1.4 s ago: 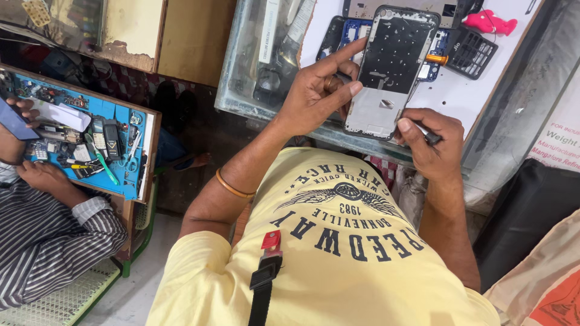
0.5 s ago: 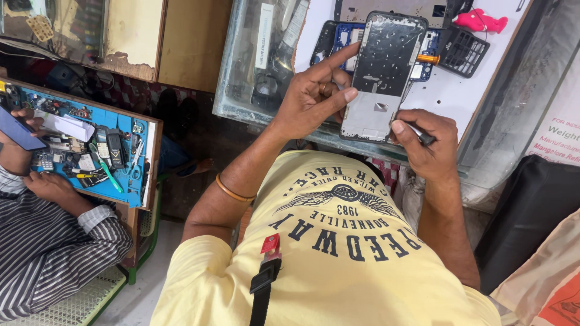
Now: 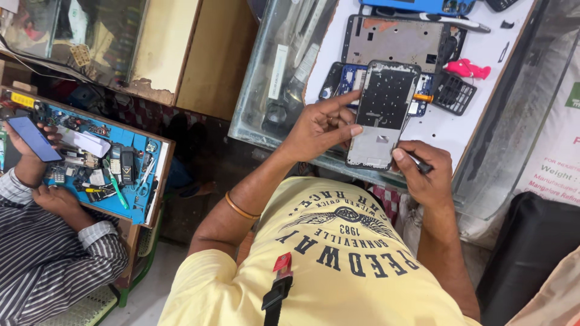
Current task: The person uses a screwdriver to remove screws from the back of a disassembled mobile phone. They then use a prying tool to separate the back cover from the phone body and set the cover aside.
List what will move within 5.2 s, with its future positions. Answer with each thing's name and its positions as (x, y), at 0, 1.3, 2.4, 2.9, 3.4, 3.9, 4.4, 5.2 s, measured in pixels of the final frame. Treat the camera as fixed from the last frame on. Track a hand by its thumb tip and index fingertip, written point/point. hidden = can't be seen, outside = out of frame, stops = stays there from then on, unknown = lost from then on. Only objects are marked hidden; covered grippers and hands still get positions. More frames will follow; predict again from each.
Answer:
black and silver phone frame: (382, 115) (382, 131) (347, 123) (349, 126) (348, 126) (351, 124) stops
left hand: (356, 130)/(361, 92) (373, 150)/(401, 107) (327, 136)/(345, 50) (327, 119)/(356, 64) (327, 117)/(354, 64) (336, 117)/(355, 64) (337, 118)/(354, 65) (339, 120)/(359, 63)
right hand: (397, 152)/(395, 150) (396, 156)/(393, 162) (408, 150)/(400, 148) (412, 146)/(404, 143) stops

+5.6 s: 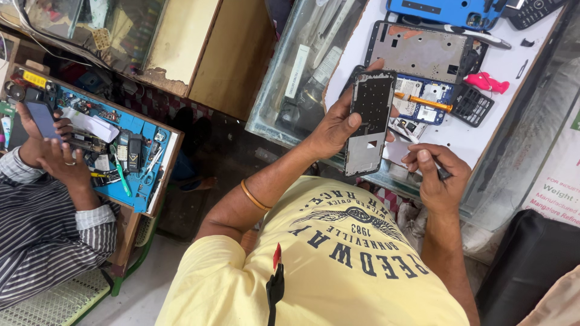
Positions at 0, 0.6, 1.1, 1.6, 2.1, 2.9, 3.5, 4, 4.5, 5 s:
silver screwdriver with black cap: (430, 160) (434, 151) (433, 151) (432, 150) (432, 148) (414, 123) (385, 130) (387, 189) (412, 186) (428, 174)
left hand: (358, 118)/(380, 70) (351, 111)/(380, 68) (352, 109)/(380, 68) (352, 111)/(382, 67) (338, 95)/(379, 67) (344, 99)/(380, 64) (354, 114)/(386, 76) (340, 100)/(370, 60) (352, 107)/(383, 66) (361, 119)/(389, 76)
right hand: (421, 150)/(412, 147) (433, 149)/(436, 131) (430, 148)/(426, 131) (431, 149)/(433, 129) (421, 145)/(424, 125) (406, 121)/(408, 104) (379, 133)/(379, 117) (380, 192)/(369, 180) (407, 189)/(399, 180) (418, 172)/(411, 162)

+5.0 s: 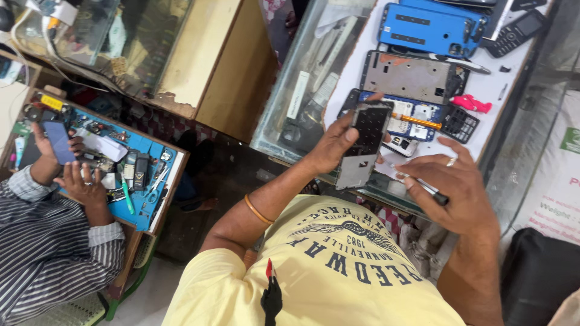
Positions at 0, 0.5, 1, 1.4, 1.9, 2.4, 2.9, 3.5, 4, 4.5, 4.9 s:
black and silver phone frame: (363, 146) (367, 152) (355, 137) (344, 128) (342, 124) (342, 123) (350, 136) (344, 127) (354, 135) (355, 142) (352, 134)
silver screwdriver with black cap: (417, 182) (393, 159) (384, 203) (440, 175) (428, 166) (421, 173) (392, 149) (383, 198) (356, 188) (401, 127) (402, 134)
left hand: (353, 133)/(377, 96) (358, 148)/(386, 117) (333, 121)/(364, 86) (319, 101)/(350, 75) (310, 96)/(357, 89) (310, 98)/(362, 101) (326, 127)/(368, 116) (320, 108)/(361, 99) (334, 111)/(375, 119) (339, 114)/(375, 138) (330, 109)/(373, 117)
right hand: (408, 181)/(401, 172) (389, 157)/(384, 146) (381, 205)/(372, 196) (431, 166)/(429, 159) (422, 164)/(427, 148) (414, 167)/(417, 160) (384, 145)/(385, 139) (373, 188)/(372, 187) (346, 193)/(339, 183) (391, 123)/(388, 117) (394, 124)/(394, 119)

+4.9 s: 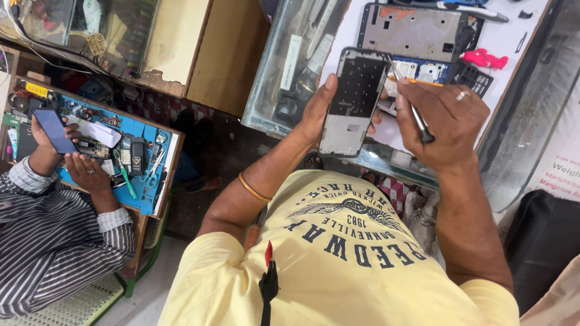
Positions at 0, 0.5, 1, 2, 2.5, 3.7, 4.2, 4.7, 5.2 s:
black and silver phone frame: (353, 103) (345, 89) (333, 86) (356, 98) (352, 98) (360, 106) (351, 96) (345, 90) (351, 93)
silver screwdriver with black cap: (410, 101) (428, 139) (411, 149) (385, 102) (363, 133) (381, 113) (367, 166) (395, 162) (391, 139)
left hand: (328, 76)/(377, 82) (312, 67)/(362, 52) (287, 70)/(351, 39) (321, 73)/(381, 88) (321, 79)/(381, 74) (331, 91)/(379, 88) (315, 82)/(377, 67) (309, 77)/(372, 60) (317, 71)/(379, 61)
right hand: (401, 90)/(401, 84) (421, 130)/(423, 118) (405, 141)/(407, 129) (375, 101)/(376, 91) (351, 130)/(352, 122) (372, 113)/(374, 102) (357, 167)/(355, 155) (382, 163)/(381, 154) (383, 132)/(385, 129)

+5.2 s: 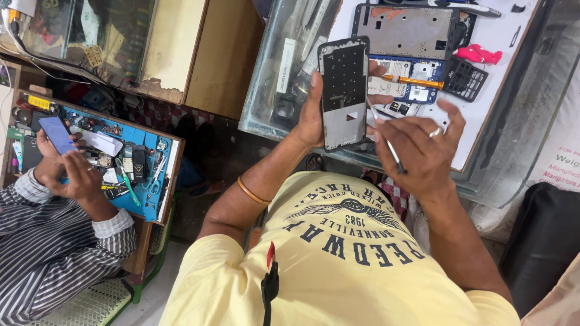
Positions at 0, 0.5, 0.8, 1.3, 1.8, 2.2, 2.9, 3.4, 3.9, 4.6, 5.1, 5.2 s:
black and silver phone frame: (344, 93) (353, 101) (359, 111) (357, 105) (357, 108) (356, 105) (344, 96) (347, 98) (354, 105) (358, 101) (350, 86) (349, 84)
silver screwdriver with black cap: (386, 138) (399, 103) (360, 117) (386, 110) (374, 108) (407, 105) (387, 162) (366, 174) (362, 145) (410, 103) (471, 144) (493, 166)
left hand: (309, 74)/(371, 61) (321, 77)/(380, 103) (337, 93)/(374, 90) (328, 85)/(374, 91) (331, 86)/(367, 90) (326, 90)/(379, 84) (313, 81)/(369, 65) (314, 81)/(372, 68) (329, 86)/(376, 86) (331, 76)/(383, 84) (316, 67)/(372, 61) (315, 65)/(373, 61)
right hand: (378, 131)/(380, 128) (389, 95)/(391, 84) (354, 116)/(354, 109) (376, 107)/(378, 99) (364, 109)/(363, 97) (397, 97)/(397, 91) (379, 151)/(379, 147) (353, 171)/(352, 165) (347, 149)/(340, 144) (405, 93)/(404, 90) (473, 142)/(466, 137) (494, 166)/(484, 161)

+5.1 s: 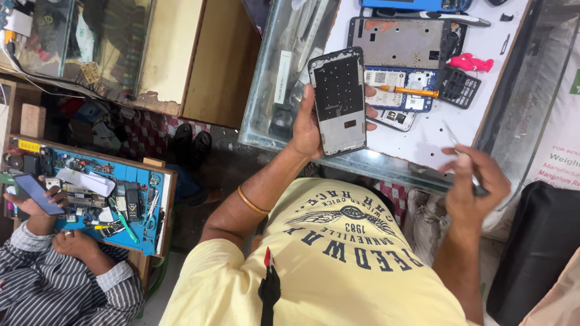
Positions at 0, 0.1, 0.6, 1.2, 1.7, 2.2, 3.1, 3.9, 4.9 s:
black and silver phone frame: (339, 102) (338, 101) (315, 90) (287, 83) (270, 75) (332, 44) (346, 101) (370, 155) (358, 148)
silver screwdriver with black cap: (462, 156) (484, 175) (483, 213) (461, 244) (446, 266) (449, 243) (455, 185) (399, 160) (379, 179)
left hand: (303, 86)/(360, 76) (303, 85)/(360, 77) (270, 82)/(331, 65) (237, 81)/(298, 60) (232, 64)/(283, 53) (302, 26)/(313, 15) (323, 83)/(338, 74) (343, 126)/(381, 131) (329, 129)/(370, 118)
right hand: (463, 154)/(457, 148) (485, 176)/(476, 169) (481, 209)/(484, 204) (440, 297)/(429, 281) (429, 289)/(425, 270) (416, 278)/(413, 256) (472, 180)/(446, 178) (397, 178)/(397, 155) (383, 191)/(377, 176)

